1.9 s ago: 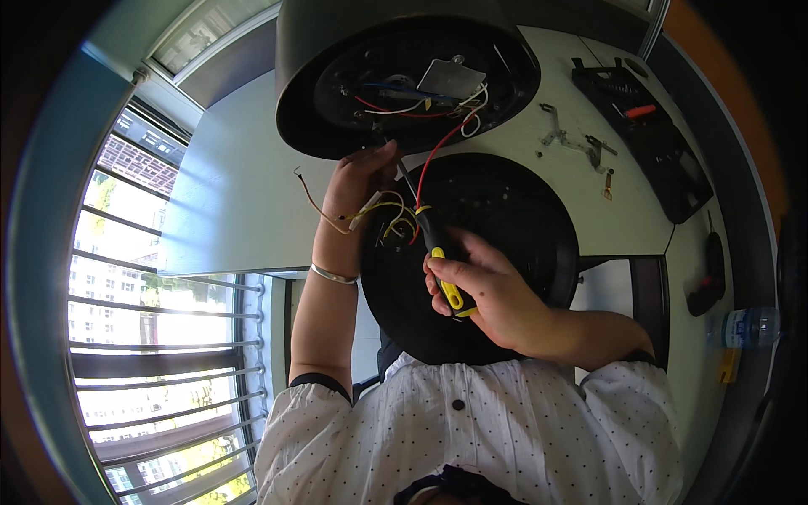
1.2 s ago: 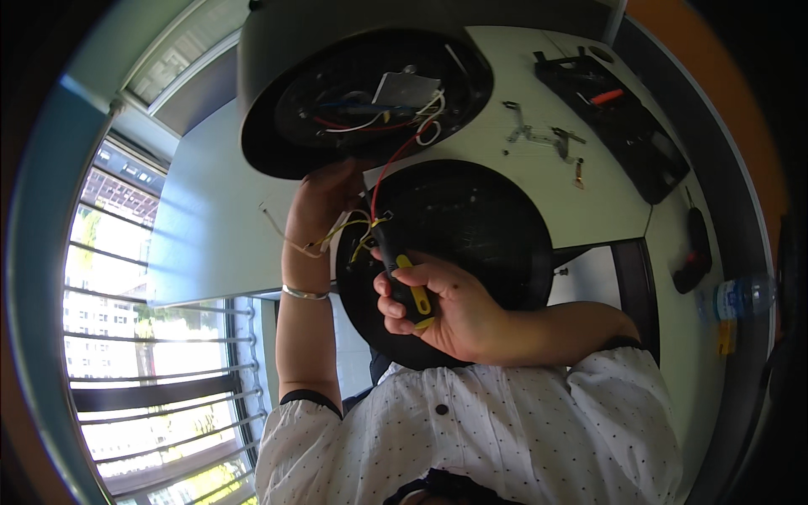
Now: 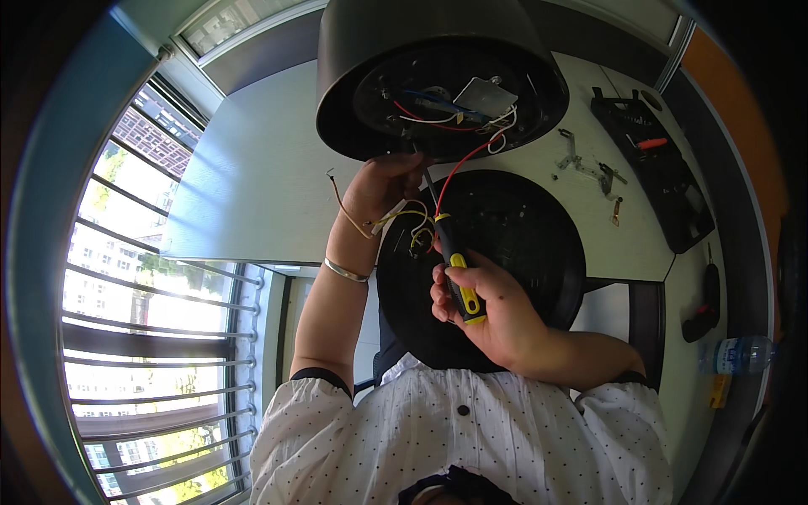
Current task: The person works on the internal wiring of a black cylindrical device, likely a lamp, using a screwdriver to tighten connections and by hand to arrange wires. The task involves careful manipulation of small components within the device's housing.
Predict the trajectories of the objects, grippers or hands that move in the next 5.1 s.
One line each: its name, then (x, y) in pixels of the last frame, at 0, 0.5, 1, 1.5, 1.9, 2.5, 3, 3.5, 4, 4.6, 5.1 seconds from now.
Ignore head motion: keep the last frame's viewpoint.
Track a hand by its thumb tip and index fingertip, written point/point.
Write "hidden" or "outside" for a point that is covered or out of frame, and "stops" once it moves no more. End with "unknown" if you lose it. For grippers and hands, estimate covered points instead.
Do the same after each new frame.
right hand: (454, 269)/(438, 257) (460, 263)/(430, 252) (453, 262)/(444, 258) (476, 253)/(452, 248) (467, 251)/(447, 254) (452, 258)/(441, 255) (459, 265)/(448, 265) (454, 259)/(437, 251) (460, 255)/(436, 251) (441, 270)/(440, 267) (438, 280)/(436, 269)

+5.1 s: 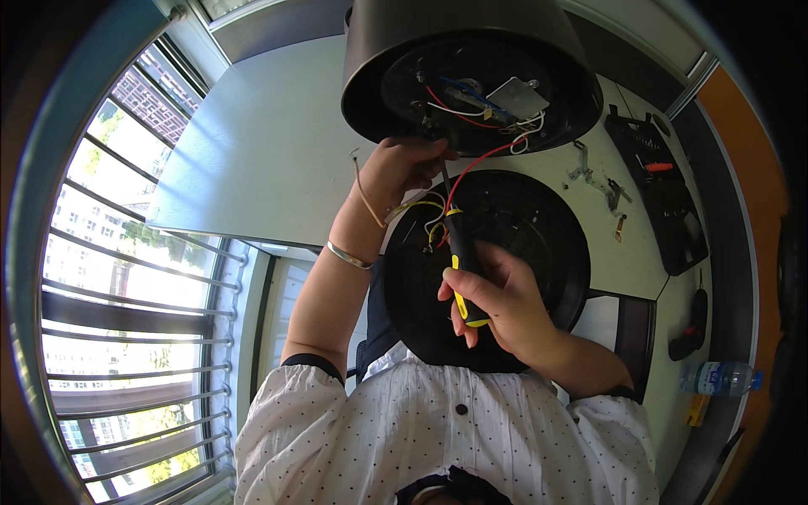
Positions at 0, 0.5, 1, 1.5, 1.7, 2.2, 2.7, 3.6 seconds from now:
right hand: (453, 277)/(447, 265) (447, 278)/(449, 268) (445, 280)/(449, 267) (464, 261)/(437, 246) (444, 278)/(448, 266) (456, 289)/(428, 264) (449, 288)/(473, 264) (458, 281)/(483, 224)

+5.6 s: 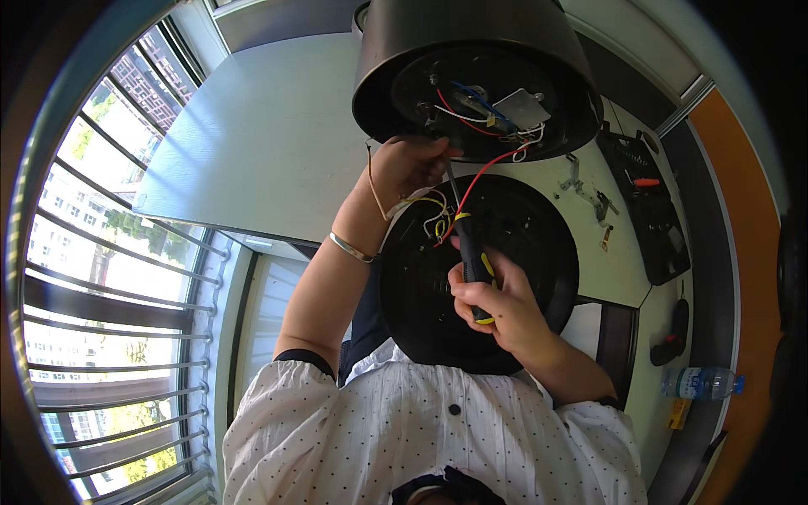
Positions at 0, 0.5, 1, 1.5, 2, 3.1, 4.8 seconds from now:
black and yellow screwdriver: (470, 242) (478, 248) (475, 243) (476, 241) (472, 241) (443, 244) (451, 243)
right hand: (456, 287)/(453, 251) (462, 290)/(491, 231) (462, 284)/(485, 229) (461, 280)/(481, 230) (460, 283)/(468, 236) (427, 296)/(439, 241) (435, 285)/(447, 251)

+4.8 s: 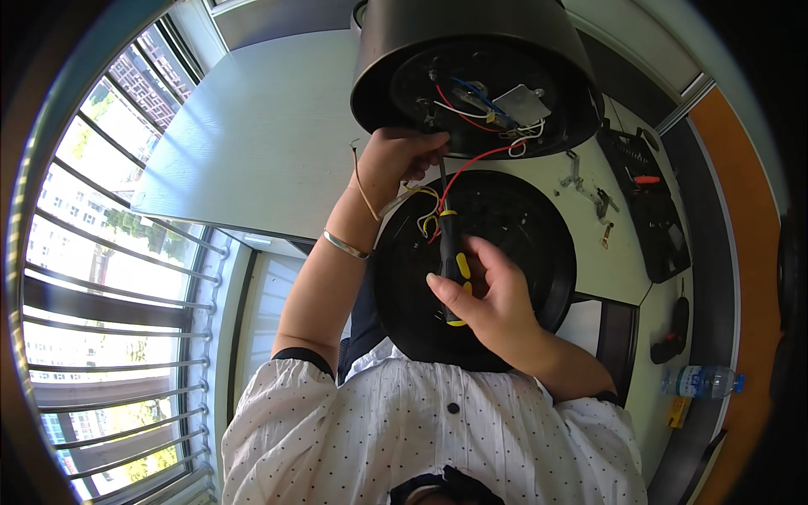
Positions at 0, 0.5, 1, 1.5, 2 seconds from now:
right hand: (434, 282)/(447, 248) (444, 276)/(439, 262) (450, 273)/(438, 251) (452, 279)/(451, 252) (443, 281)/(446, 255)

